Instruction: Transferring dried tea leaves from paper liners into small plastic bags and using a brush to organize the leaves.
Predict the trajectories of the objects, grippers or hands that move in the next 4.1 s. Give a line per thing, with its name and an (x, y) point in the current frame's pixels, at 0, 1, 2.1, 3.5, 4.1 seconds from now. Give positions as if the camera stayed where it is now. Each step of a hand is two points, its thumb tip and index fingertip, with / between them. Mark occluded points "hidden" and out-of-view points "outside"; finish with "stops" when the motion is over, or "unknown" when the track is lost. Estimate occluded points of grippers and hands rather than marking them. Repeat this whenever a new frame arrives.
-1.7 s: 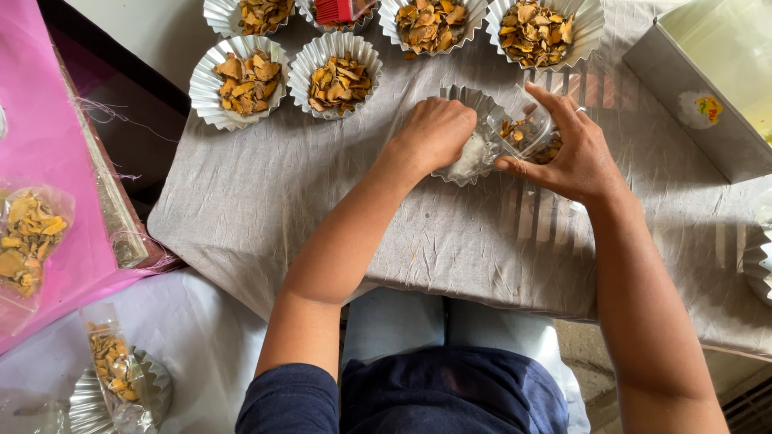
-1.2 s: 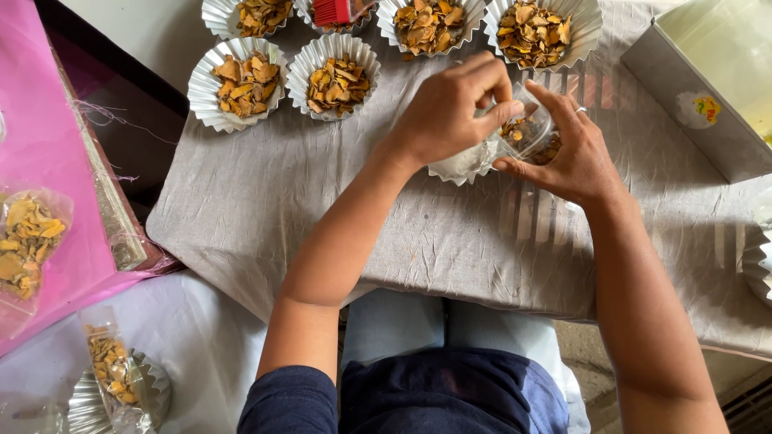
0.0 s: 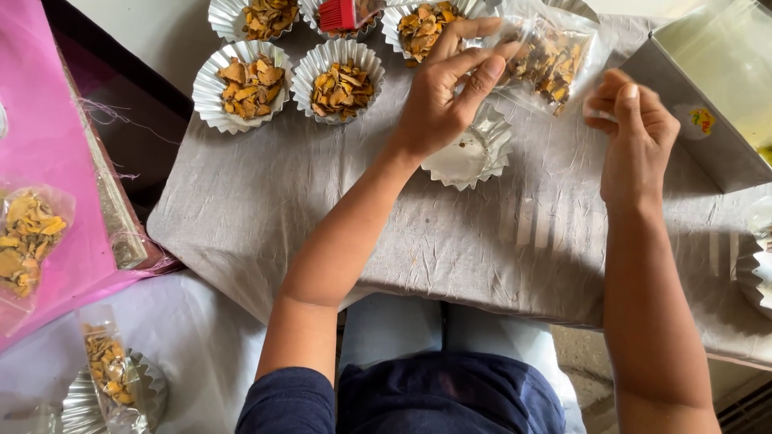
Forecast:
clear zip bag of dried leaves: (546, 60) (556, 68) (558, 71) (531, 187) (525, 177)
left hand: (498, 68)/(514, 46) (512, 86)/(533, 62) (511, 93)/(507, 96) (549, 137)/(534, 149) (537, 124)/(533, 139)
right hand: (627, 86)/(604, 77) (607, 96)/(599, 90) (647, 78)/(640, 81) (562, 133)/(557, 140) (575, 127)/(554, 136)

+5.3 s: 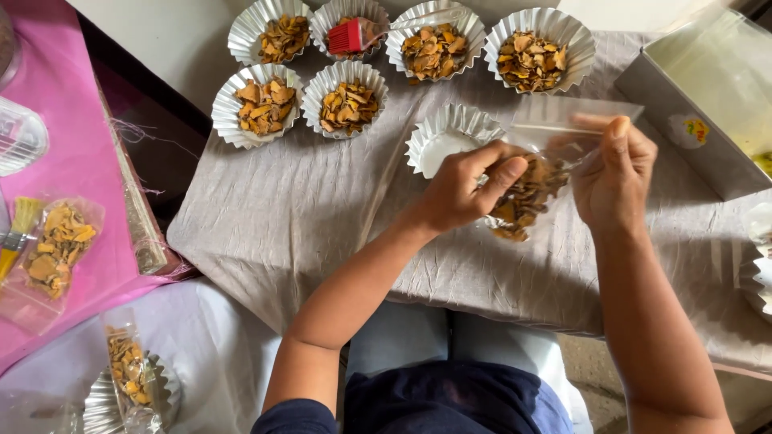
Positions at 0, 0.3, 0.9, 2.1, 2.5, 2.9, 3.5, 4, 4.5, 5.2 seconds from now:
clear zip bag of dried leaves: (543, 175) (495, 136) (503, 116) (465, 159) (439, 349) (360, 374) outside hidden hidden hidden
fluted foil cup: (451, 141) (451, 141) (451, 141) (451, 141) (451, 141) (451, 141) (448, 168) (447, 164) (515, 156) (526, 140)
left hand: (516, 168)/(526, 173) (459, 126)/(470, 143) (497, 151)/(491, 121) (440, 105)/(465, 126) (495, 339)/(484, 342) (405, 364)/(383, 357) (126, 426)/outside outside (184, 378)/(199, 384) (349, 141)/(349, 134)
right hand: (617, 126)/(577, 124) (490, 193)/(499, 153) (495, 176)/(509, 126) (493, 219)/(500, 135) (545, 147)/(528, 146) (477, 201)/(488, 183) (498, 184)/(503, 176) (496, 181)/(503, 174) (554, 157)/(558, 155) (528, 177)/(545, 128)

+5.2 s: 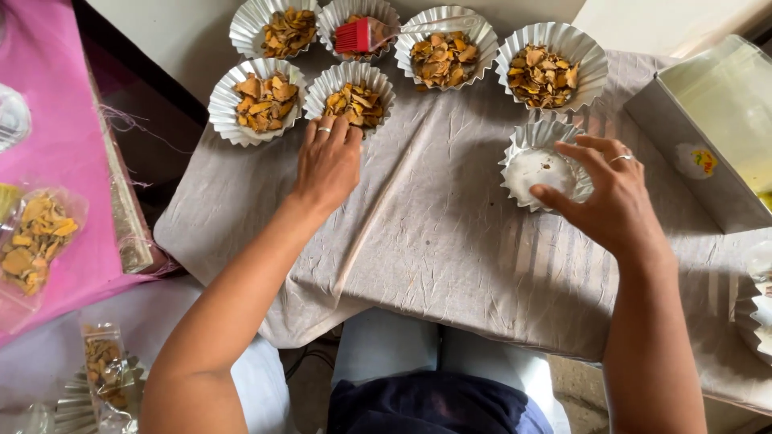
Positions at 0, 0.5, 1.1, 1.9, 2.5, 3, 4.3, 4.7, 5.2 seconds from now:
fluted foil cup: (546, 166) (551, 166) (570, 164) stops
fluted foil cup of dried leaves: (349, 100) (391, 128) (474, 153) stops
red silicone brush with clear handle: (382, 34) (382, 34) (382, 34) (400, 55) (415, 74) (410, 90) (425, 97) (425, 111) (424, 95)
left hand: (354, 144)/(354, 137) (389, 169)/(407, 156) (433, 86)/(441, 61) outside/(365, 11) (444, 100)/(429, 86) (444, 107)/(431, 96) (462, 116)/(450, 102) (467, 124)/(457, 111) (460, 116)/(448, 101)
right hand: (537, 196)/(557, 148) (514, 214)/(525, 171) (544, 198)/(562, 179) (548, 200)/(554, 180) (481, 155)/(488, 160) (507, 137)/(510, 127) (473, 158)/(474, 155) (498, 137)/(498, 137) (539, 136)/(541, 135)

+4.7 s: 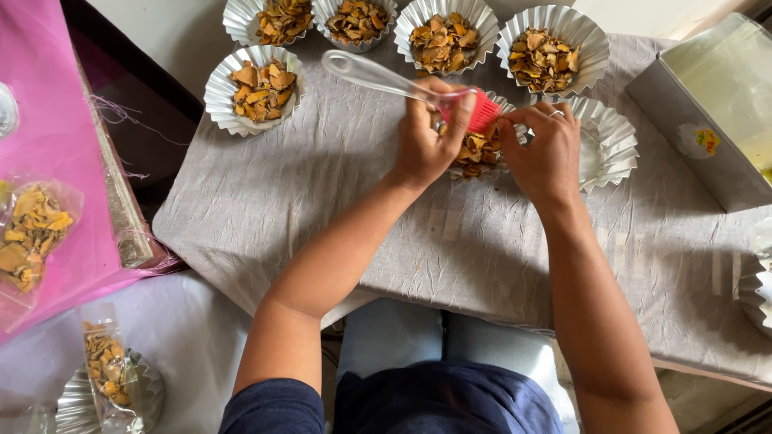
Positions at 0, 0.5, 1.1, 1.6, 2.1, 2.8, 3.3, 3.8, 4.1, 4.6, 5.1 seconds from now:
red silicone brush with clear handle: (428, 94) (426, 78) (410, 97) (415, 89) (418, 78) (418, 77) (423, 80) (430, 78) (425, 79) (452, 95) (415, 80)
left hand: (471, 106)/(461, 94) (463, 98)/(450, 84) (454, 98)/(442, 87) (458, 98)/(447, 84) (455, 91)/(443, 79) (457, 91)/(447, 81) (463, 97)/(452, 85) (464, 97)/(451, 80) (463, 96)/(453, 85) (481, 118)/(472, 108) (455, 96)/(442, 86)
right hand: (500, 121)/(500, 121) (542, 119)/(543, 118) (498, 126)/(501, 128) (564, 127)/(581, 136) (482, 157)/(459, 134) (485, 131)/(483, 126) (553, 120)/(560, 111) (468, 167)/(469, 157) (489, 143)/(480, 126) (534, 118)/(539, 96) (464, 163)/(467, 152)

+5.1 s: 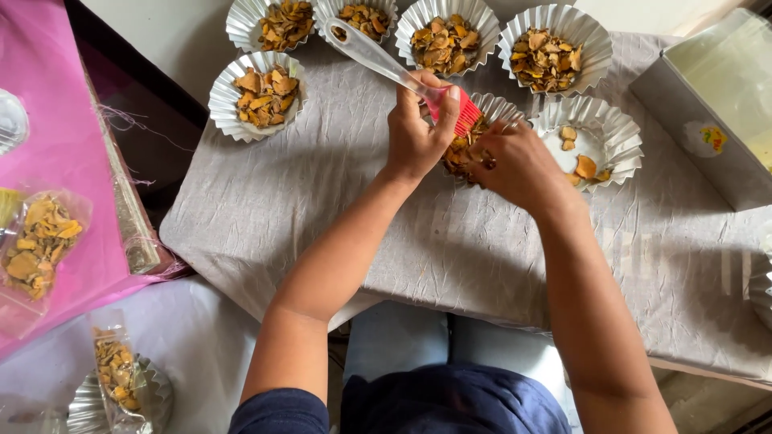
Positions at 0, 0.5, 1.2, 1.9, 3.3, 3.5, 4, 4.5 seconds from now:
red silicone brush with clear handle: (414, 82) (419, 80) (422, 81) (405, 71) (415, 78) (413, 80) (444, 90) (418, 76)
left hand: (454, 97)/(442, 87) (459, 99)/(446, 89) (456, 95)/(450, 84) (445, 84)/(433, 75) (456, 94)/(443, 80) (457, 94)/(448, 84) (470, 105)/(466, 102) (457, 94)/(447, 81)
right hand: (466, 163)/(469, 152) (478, 156)/(471, 156) (530, 115)/(552, 82) (465, 142)/(456, 136) (471, 157)/(461, 154) (477, 134)/(471, 140) (554, 124)/(559, 128) (483, 131)/(476, 119)

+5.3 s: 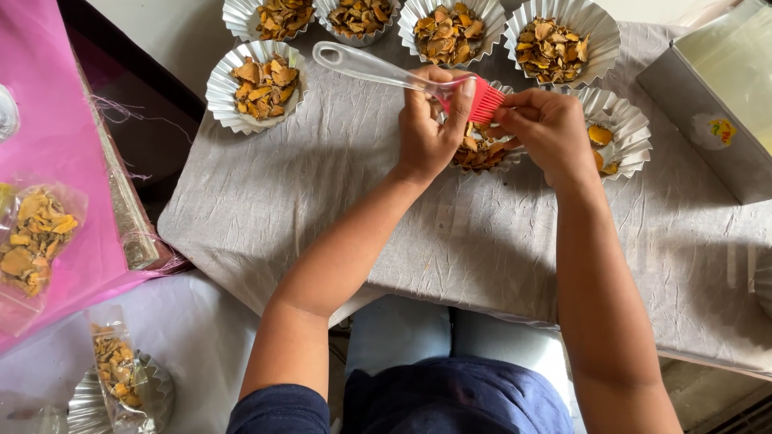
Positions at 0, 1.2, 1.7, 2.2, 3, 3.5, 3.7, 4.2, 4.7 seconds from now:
red silicone brush with clear handle: (420, 83) (414, 79) (428, 74) (421, 71) (416, 72) (435, 71) (425, 70) (415, 69) (418, 82)
right hand: (495, 115)/(495, 110) (494, 116)/(494, 102) (570, 112)/(578, 89) (490, 136)/(467, 132) (476, 126)/(483, 114) (570, 105)/(581, 83) (584, 105)/(584, 97) (475, 139)/(474, 129) (497, 118)/(498, 114)

